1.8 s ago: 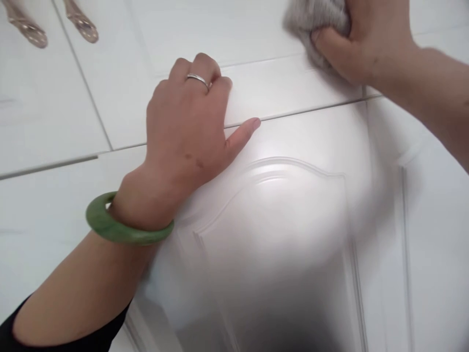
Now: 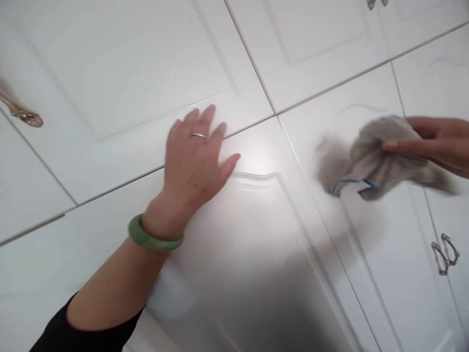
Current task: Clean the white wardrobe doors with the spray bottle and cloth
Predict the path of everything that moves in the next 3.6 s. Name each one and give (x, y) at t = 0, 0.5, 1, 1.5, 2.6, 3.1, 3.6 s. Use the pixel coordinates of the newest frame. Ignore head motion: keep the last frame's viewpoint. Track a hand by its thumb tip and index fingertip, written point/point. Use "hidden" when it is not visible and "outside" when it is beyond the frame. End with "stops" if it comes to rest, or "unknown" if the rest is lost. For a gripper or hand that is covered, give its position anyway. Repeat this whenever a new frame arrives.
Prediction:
gray cloth with blue trim: (375, 156) (273, 91) (216, 149) outside hidden outside outside
left hand: (237, 153)/(229, 125) (249, 157)/(242, 127) (228, 166)/(195, 111) outside unknown
right hand: (372, 139)/(375, 142) (260, 102)/(261, 81) (206, 144)/(210, 149) outside outside unknown

